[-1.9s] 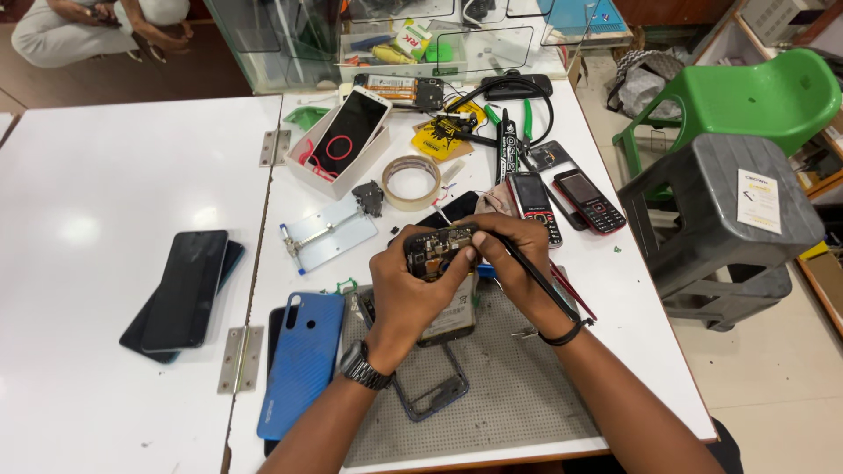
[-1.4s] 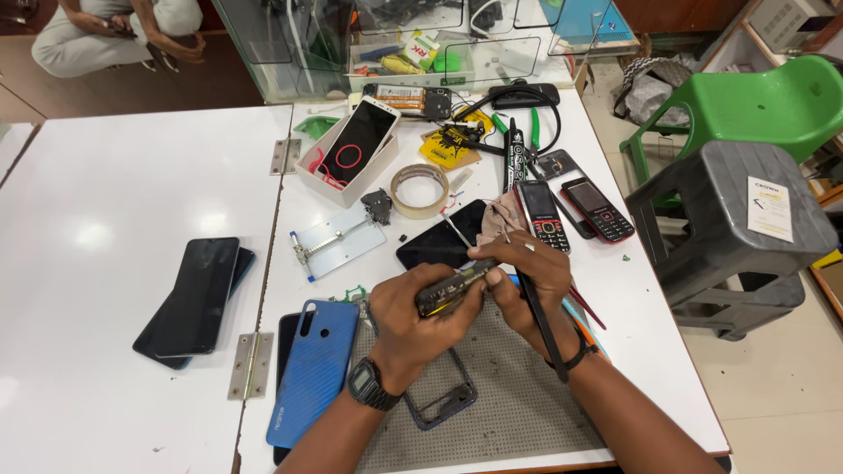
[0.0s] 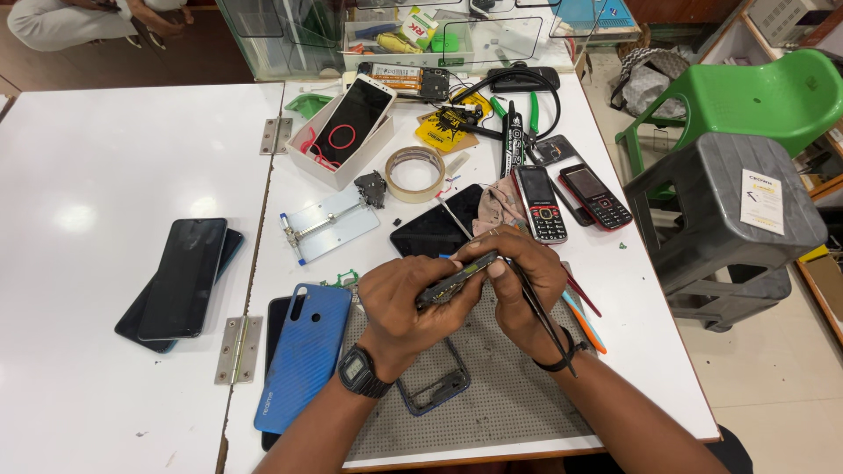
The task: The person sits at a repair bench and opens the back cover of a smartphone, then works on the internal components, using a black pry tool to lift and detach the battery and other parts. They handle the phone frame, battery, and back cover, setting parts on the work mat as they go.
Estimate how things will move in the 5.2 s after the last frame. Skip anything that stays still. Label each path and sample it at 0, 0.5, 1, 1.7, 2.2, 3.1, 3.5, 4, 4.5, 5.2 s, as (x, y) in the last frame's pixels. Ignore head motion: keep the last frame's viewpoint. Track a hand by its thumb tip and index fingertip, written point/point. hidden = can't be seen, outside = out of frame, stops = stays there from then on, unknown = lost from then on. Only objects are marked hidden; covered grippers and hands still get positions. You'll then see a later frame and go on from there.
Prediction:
opened smartphone with exposed battery: (456, 282) (453, 276) (453, 277) (456, 283) (459, 289) (445, 282) (449, 286) (446, 286) (440, 277) (418, 266)
black pry tool: (540, 313) (541, 312) (545, 311) (556, 302) (566, 307) (556, 306) (564, 305) (561, 302) (557, 299) (495, 183)
left hand: (479, 274)/(450, 268) (476, 271)/(446, 264) (476, 271)/(446, 265) (477, 277)/(448, 270) (476, 283)/(451, 277) (469, 274)/(439, 268) (474, 281)/(444, 273) (470, 280)/(440, 273) (465, 271)/(435, 259) (378, 213)/(389, 217)
right hand: (493, 261)/(475, 248) (490, 256)/(471, 245) (488, 262)/(470, 246) (487, 270)/(472, 256) (484, 272)/(476, 263) (480, 269)/(464, 250) (481, 276)/(469, 260) (477, 277)/(466, 260) (475, 260)/(465, 244) (490, 225)/(516, 248)

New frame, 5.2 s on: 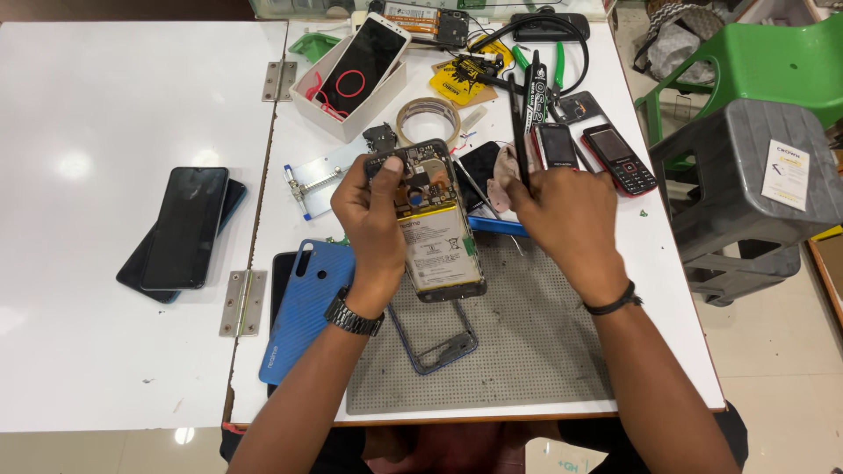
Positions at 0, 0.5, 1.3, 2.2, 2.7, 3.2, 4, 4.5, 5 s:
opened smartphone with exposed battery: (432, 221) (437, 224) (439, 219) (471, 208) (465, 206) (333, 165) (347, 160) (351, 164) (428, 199)
blue-edged black phone frame: (425, 313) (425, 313) (425, 313) (425, 313) (425, 313) (425, 313) (436, 291) (507, 176) (435, 192)
black pry tool: (518, 136) (531, 177) (503, 179) stops
left hand: (392, 162)/(403, 169) (409, 168)/(411, 188) (418, 170)/(419, 174) (472, 195)/(476, 180) (451, 177)/(469, 169) (241, 191)/(289, 115) (250, 182)/(306, 105) (255, 178)/(309, 108) (362, 171)/(424, 150)
right hand: (508, 182)/(533, 208) (524, 204)/(559, 216) (452, 214)/(442, 203) (501, 189)/(478, 186) (488, 187)/(496, 154) (399, 306)/(429, 250) (428, 315)/(451, 233) (498, 200)/(538, 147) (439, 247)/(473, 178)

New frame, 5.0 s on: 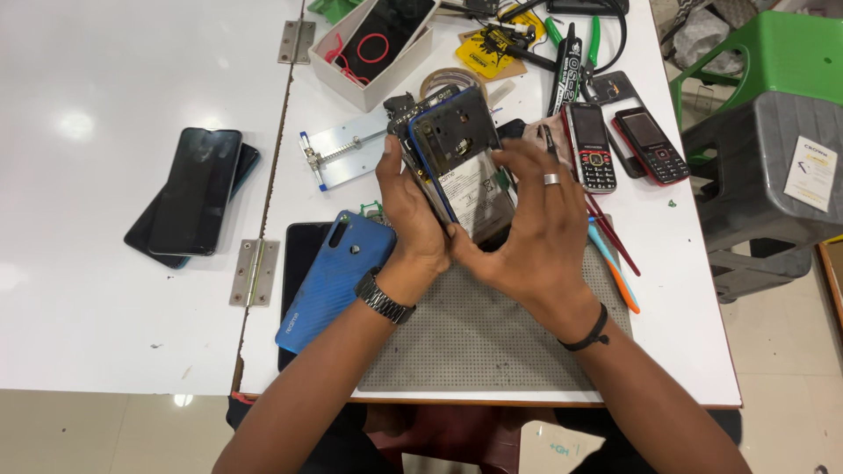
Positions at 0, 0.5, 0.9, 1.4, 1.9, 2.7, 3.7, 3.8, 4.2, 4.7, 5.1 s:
opened smartphone with exposed battery: (450, 175) (460, 169) (458, 168) (474, 183) (490, 194) (504, 215) (472, 185) (472, 183) (461, 178) (409, 153) (400, 152)
blue-edged black phone frame: (464, 167) (462, 164) (462, 163) (477, 180) (492, 191) (508, 212) (474, 183) (473, 181) (463, 177) (413, 152) (405, 151)
left hand: (385, 142)/(449, 123) (410, 146)/(455, 136) (429, 141)/(483, 133) (442, 141)/(480, 145) (480, 158)/(491, 161) (503, 177)/(506, 159) (444, 149)/(459, 137) (440, 150)/(455, 135) (425, 146)/(444, 135) (346, 137)/(376, 118) (320, 142)/(355, 122)
right hand: (460, 226)/(503, 155) (456, 228)/(492, 159) (451, 229)/(477, 165) (503, 173)/(520, 155) (508, 174)/(535, 141) (563, 154)/(535, 150) (512, 168)/(500, 155) (509, 171)/(499, 161) (503, 177)/(492, 184) (484, 182)/(464, 190) (489, 181)/(462, 185)

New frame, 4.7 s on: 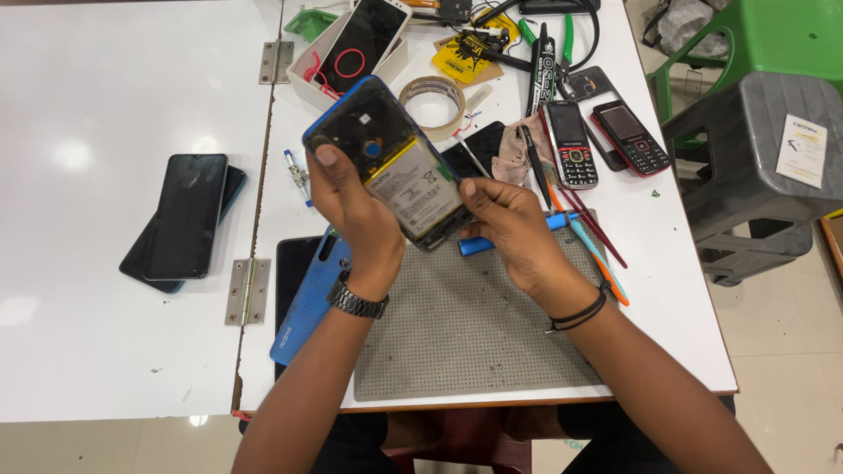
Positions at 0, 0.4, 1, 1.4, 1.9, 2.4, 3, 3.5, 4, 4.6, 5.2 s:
opened smartphone with exposed battery: (391, 163) (382, 163) (368, 166) (374, 165) (477, 150) (458, 157) (446, 152) (447, 145) (463, 148) (468, 143) (458, 142)
blue-edged black phone frame: (391, 163) (382, 163) (368, 166) (374, 165) (477, 150) (458, 157) (446, 152) (447, 145) (463, 148) (468, 143) (458, 142)
left hand: (326, 153)/(356, 132) (301, 160)/(337, 137) (285, 181)/(317, 155) (295, 182)/(324, 158) (395, 137)/(406, 134) (387, 144)/(390, 148) (374, 145)/(378, 147) (368, 140)/(381, 144) (387, 145)/(403, 157) (375, 144)/(398, 157) (370, 139)/(393, 152)
right hand: (468, 186)/(450, 195) (473, 185)/(448, 190) (468, 192)/(450, 193) (453, 209)/(443, 216) (560, 134)/(535, 124) (557, 134)/(535, 119) (543, 138)/(517, 126) (538, 142)/(510, 139) (507, 161)/(493, 179) (488, 171)/(476, 190) (527, 146)/(509, 177)

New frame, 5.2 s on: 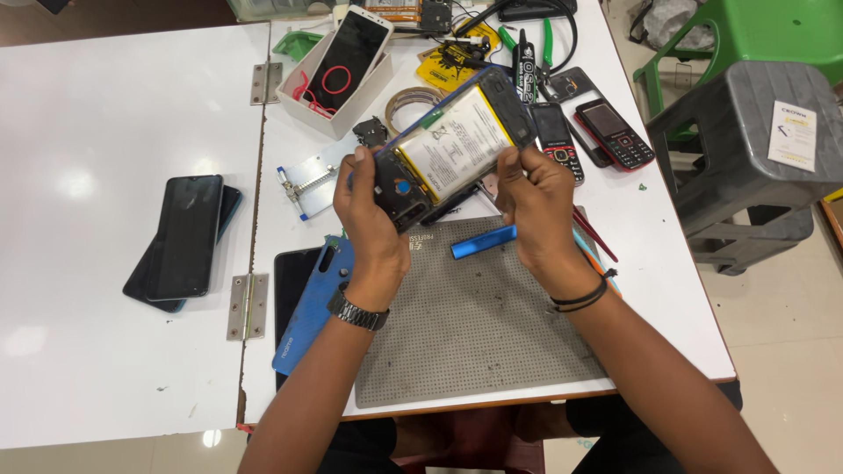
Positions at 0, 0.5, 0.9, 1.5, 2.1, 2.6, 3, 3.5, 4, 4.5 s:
opened smartphone with exposed battery: (445, 149) (448, 152) (455, 154) (459, 155) (449, 154) (437, 136) (434, 139) (431, 136) (430, 156) (429, 156)
blue-edged black phone frame: (445, 149) (448, 152) (455, 154) (459, 155) (449, 154) (437, 136) (434, 139) (431, 136) (430, 156) (429, 156)
left hand: (359, 151)/(382, 162) (362, 146)/(387, 159) (372, 149)/(397, 156) (375, 150)/(398, 160) (352, 145)/(390, 136) (425, 157)/(427, 156) (414, 153)/(419, 152) (391, 144)/(407, 162) (376, 149)/(391, 158) (359, 149)/(379, 174)
right hand: (513, 148)/(498, 179) (536, 140)/(514, 182) (495, 165)/(480, 199) (469, 182)/(465, 187) (523, 138)/(507, 143) (495, 165)/(476, 164) (490, 164)/(471, 168) (490, 167)/(470, 168) (483, 171)/(473, 185) (490, 170)/(470, 178)

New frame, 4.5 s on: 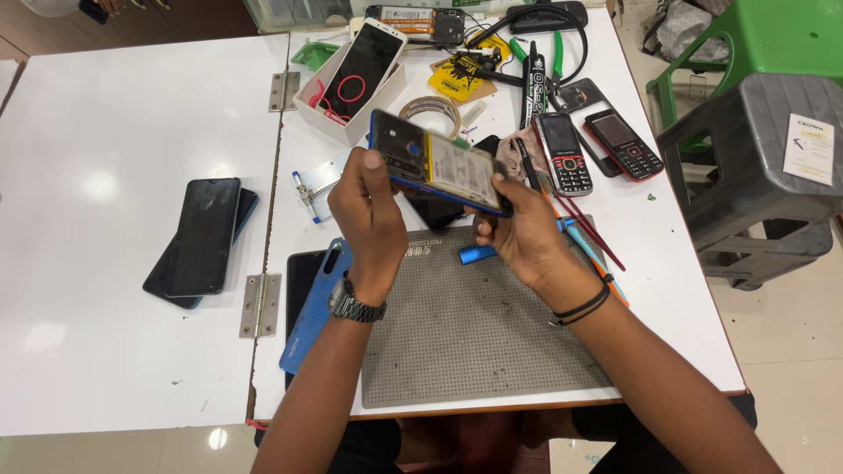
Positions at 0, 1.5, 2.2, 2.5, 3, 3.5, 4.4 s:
opened smartphone with exposed battery: (440, 163) (455, 169) (470, 167) (474, 166) (469, 166) (472, 172) (502, 192)
blue-edged black phone frame: (440, 163) (455, 169) (470, 167) (474, 166) (469, 166) (472, 169) (502, 196)
left hand: (373, 156)/(391, 180) (365, 146)/(378, 179) (435, 173)/(421, 151) (430, 177)/(421, 152) (439, 178)/(417, 152) (408, 163)/(430, 162) (461, 208)/(446, 186)
right hand: (500, 178)/(480, 186) (524, 153)/(513, 141) (543, 147)/(529, 140) (545, 147)/(531, 141) (542, 149)/(530, 140) (540, 155)/(537, 138) (582, 199)/(581, 172)

